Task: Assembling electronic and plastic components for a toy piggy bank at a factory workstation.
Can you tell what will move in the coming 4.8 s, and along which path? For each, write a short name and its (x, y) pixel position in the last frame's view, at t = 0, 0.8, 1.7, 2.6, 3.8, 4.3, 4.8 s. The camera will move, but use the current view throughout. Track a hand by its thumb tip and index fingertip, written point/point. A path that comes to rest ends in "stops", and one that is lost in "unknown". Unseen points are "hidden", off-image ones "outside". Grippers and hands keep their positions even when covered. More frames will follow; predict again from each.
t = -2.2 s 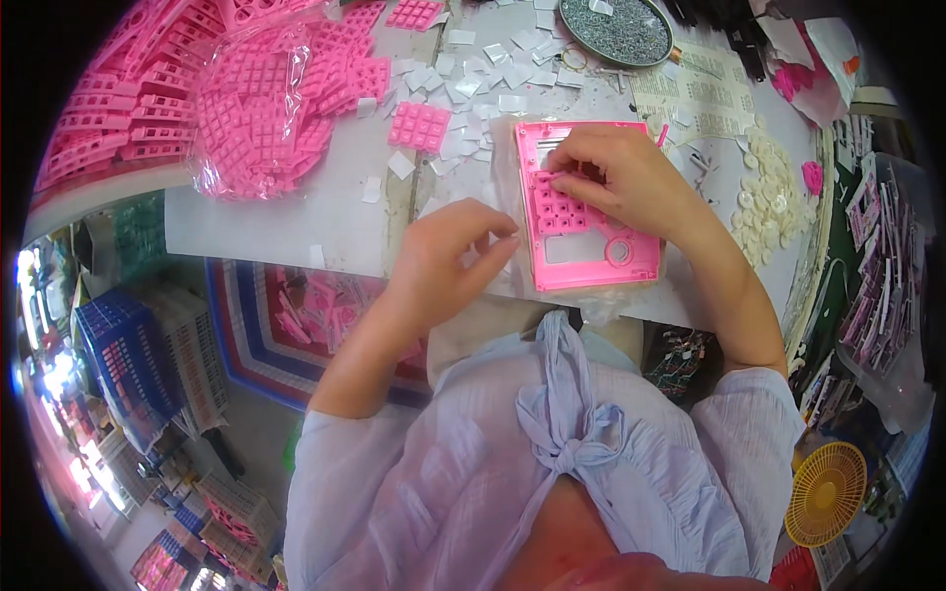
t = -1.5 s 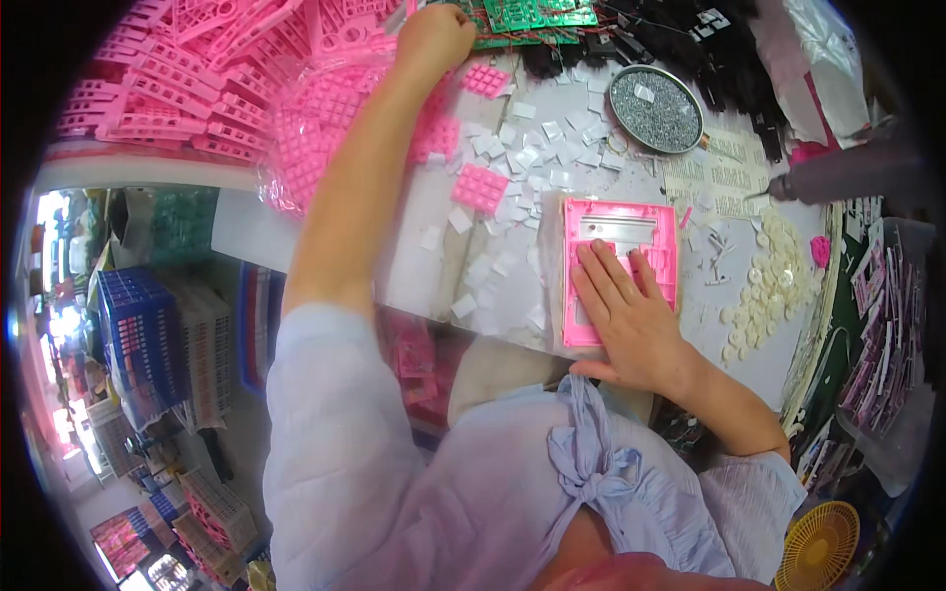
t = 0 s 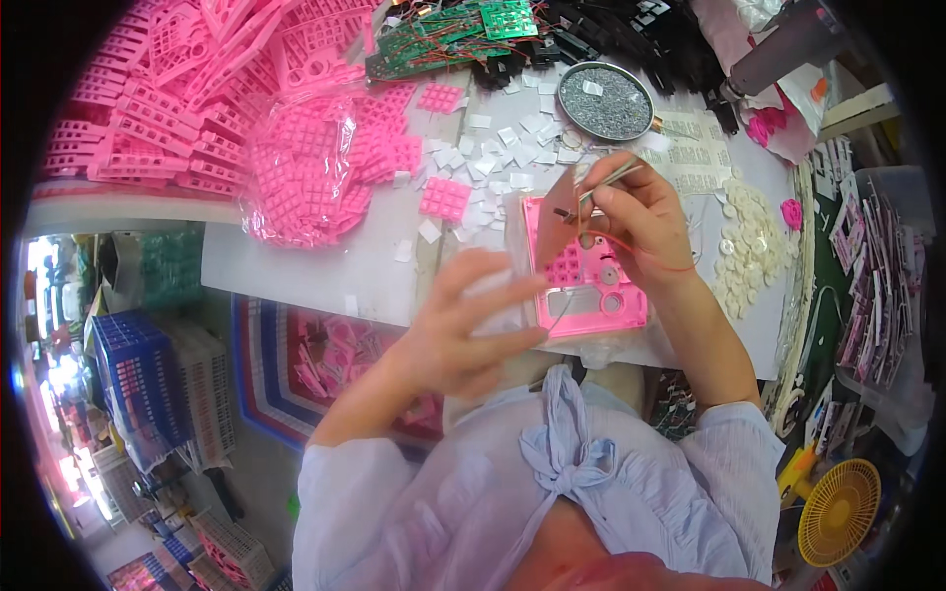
brown circuit board with wires: (557, 217) (508, 210) (555, 260) (605, 361) (567, 258) stops
left hand: (496, 337)/(523, 312) (495, 243)/(506, 206) (527, 277)/(550, 244) (566, 377)/(573, 364) (523, 382)/(534, 335) (559, 345)/(562, 285) (598, 199)/(592, 186)
right hand: (600, 193)/(586, 182) (631, 238)/(632, 223) (616, 272)/(567, 254) (638, 403)/(609, 307) (569, 245)/(560, 220) (577, 306)/(570, 262) unknown

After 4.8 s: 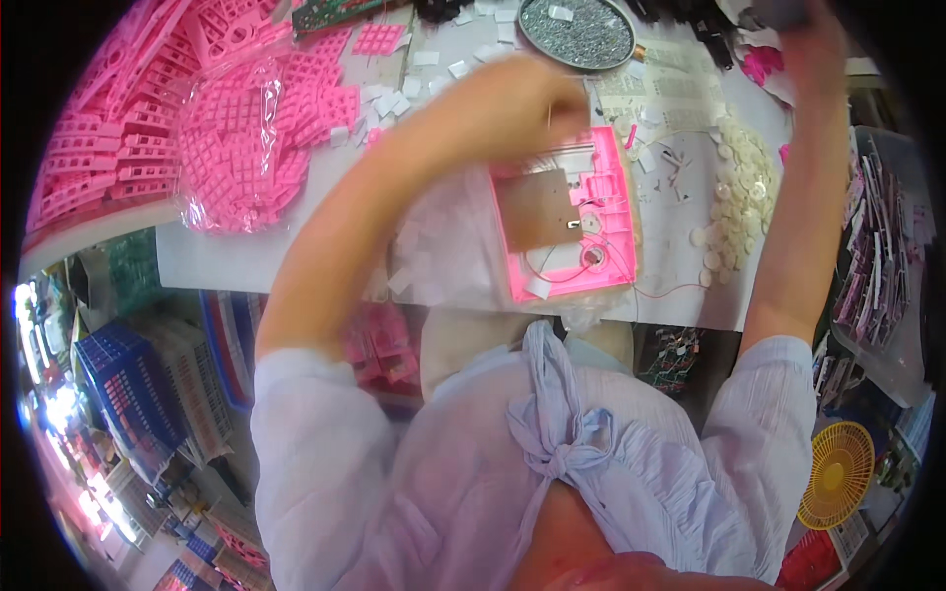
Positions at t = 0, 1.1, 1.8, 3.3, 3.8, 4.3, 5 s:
grey electric screwdriver: hidden (790, 117) (796, 250) (709, 145) (715, 137) (785, 207) (708, 242)
left hand: (571, 138)/(563, 123) (594, 80)/(588, 77) (573, 255)/(568, 244) (540, 238)/(534, 232) (543, 233)/(540, 223) (564, 211)/(567, 196) (561, 35)/(564, 30)

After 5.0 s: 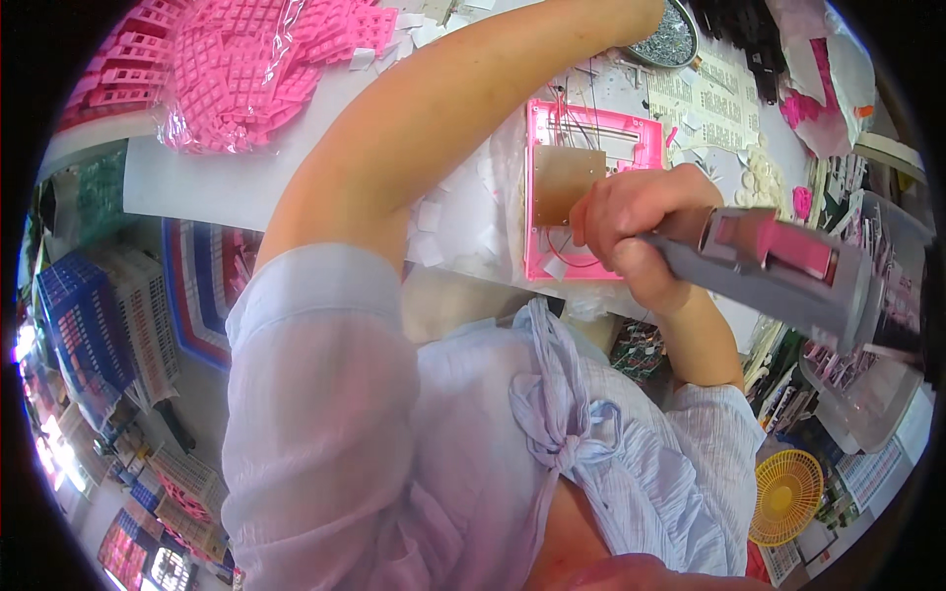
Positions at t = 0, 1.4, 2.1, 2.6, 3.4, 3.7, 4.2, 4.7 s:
grey electric screwdriver: (769, 273) (746, 147) (821, 110) stops
left hand: (626, 19)/(630, 16) (537, 254)/(551, 233) (527, 275)/(541, 273) (478, 177)/(479, 151) (554, 231)/(557, 211) (550, 232)/(557, 212) (551, 231)/(554, 214) (567, 231)/(565, 222)
right hand: (610, 254)/(631, 213) (552, 140)/(577, 117) (661, 190)/(678, 163) (564, 254)/(557, 240) (584, 218)/(593, 214) (584, 218)/(596, 214) (587, 218)/(595, 215) (587, 237)/(590, 216)

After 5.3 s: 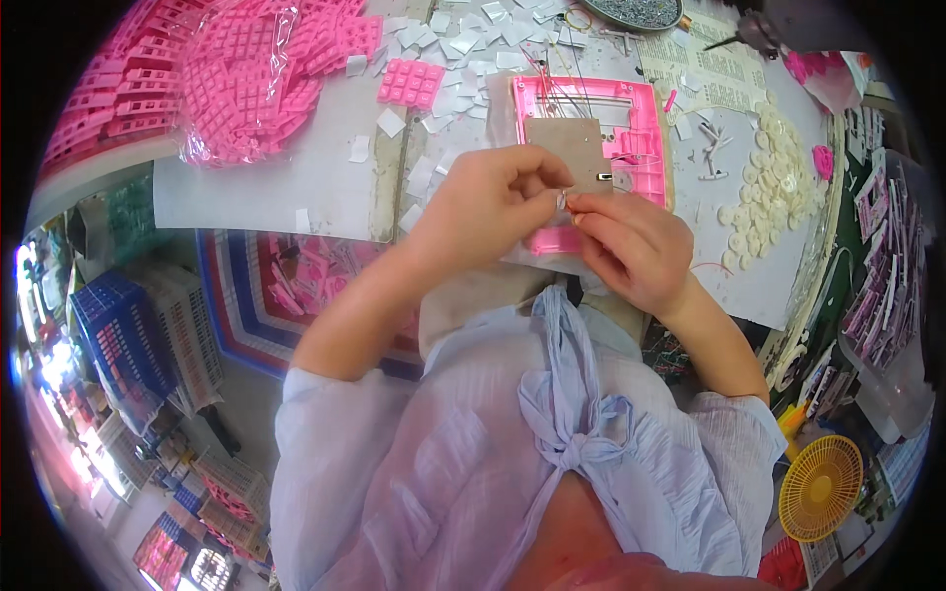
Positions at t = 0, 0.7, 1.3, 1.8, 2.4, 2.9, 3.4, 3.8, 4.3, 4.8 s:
left hand: (549, 197)/(556, 192) (556, 205)/(558, 196) (501, 163)/(495, 128) (477, 204)/(473, 202) (528, 158)/(528, 129) (562, 207)/(574, 136) (583, 212)/(594, 134) (594, 259)/(607, 243) (586, 260)/(630, 244) (587, 266)/(637, 241)
right hand: (581, 233)/(586, 218) (587, 242)/(583, 221) (599, 251)/(577, 219) (582, 244)/(570, 208) (586, 265)/(570, 229) (581, 253)/(564, 210) (617, 212)/(612, 190) (660, 260)/(661, 251) (648, 254)/(653, 238) (651, 202)/(647, 185)

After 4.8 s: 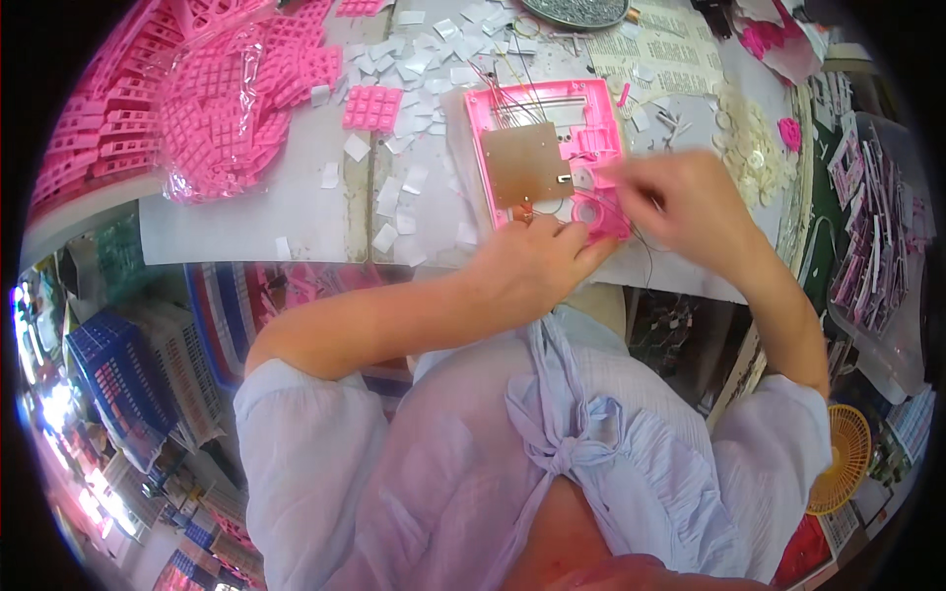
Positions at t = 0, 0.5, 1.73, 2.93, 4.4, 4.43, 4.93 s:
left hand: (561, 266)/(609, 237) (522, 116)/(494, 94) (535, 121)/(531, 117) (560, 129)/(552, 111) (550, 116)/(538, 116) (553, 118)/(541, 118) (521, 70)/(507, 61)
right hand: (618, 197)/(613, 181) (559, 100)/(569, 102) (583, 140)/(585, 133) (586, 139)/(586, 126) (598, 162)/(583, 144) (596, 162)/(582, 142) (610, 165)/(589, 139)

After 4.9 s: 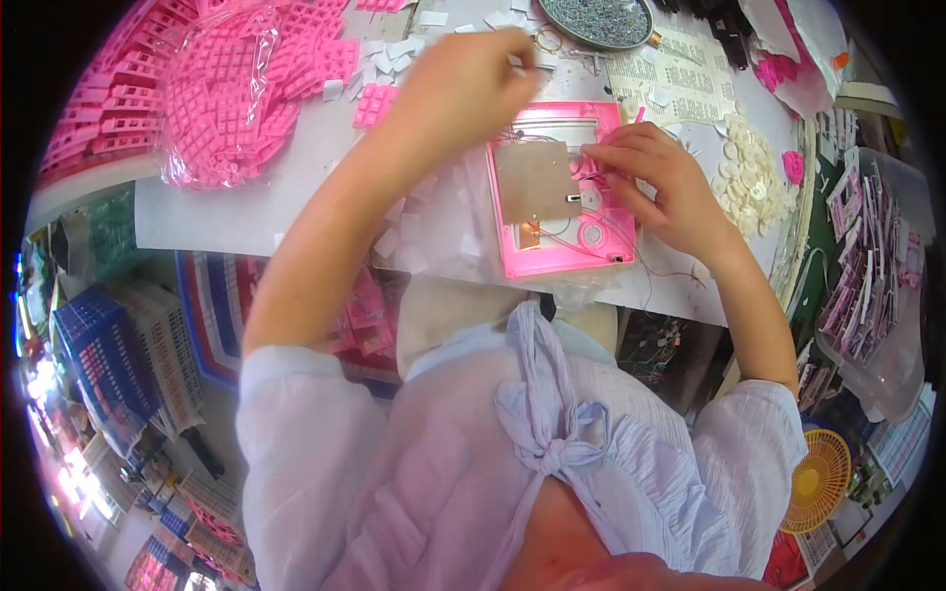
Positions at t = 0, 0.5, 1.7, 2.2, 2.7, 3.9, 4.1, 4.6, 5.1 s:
black plastic bracket: hidden hidden hidden (582, 191) (566, 179) (562, 152) (567, 145) (559, 174) (534, 179)
left hand: (532, 85)/(518, 74) (533, 123)/(534, 112) (519, 161)/(522, 154) (510, 150)/(515, 144) (518, 161)/(524, 156) (537, 148)/(542, 139) (535, 145)/(537, 135) (519, 163)/(526, 152) (532, 154)/(525, 144)
right hand: (613, 186)/(594, 158) (572, 124)/(565, 95) outside (600, 197)/(581, 152) (562, 195)/(549, 120) (584, 158)/(571, 111) (579, 163)/(567, 113) (567, 178)/(561, 149) (575, 193)/(560, 161)

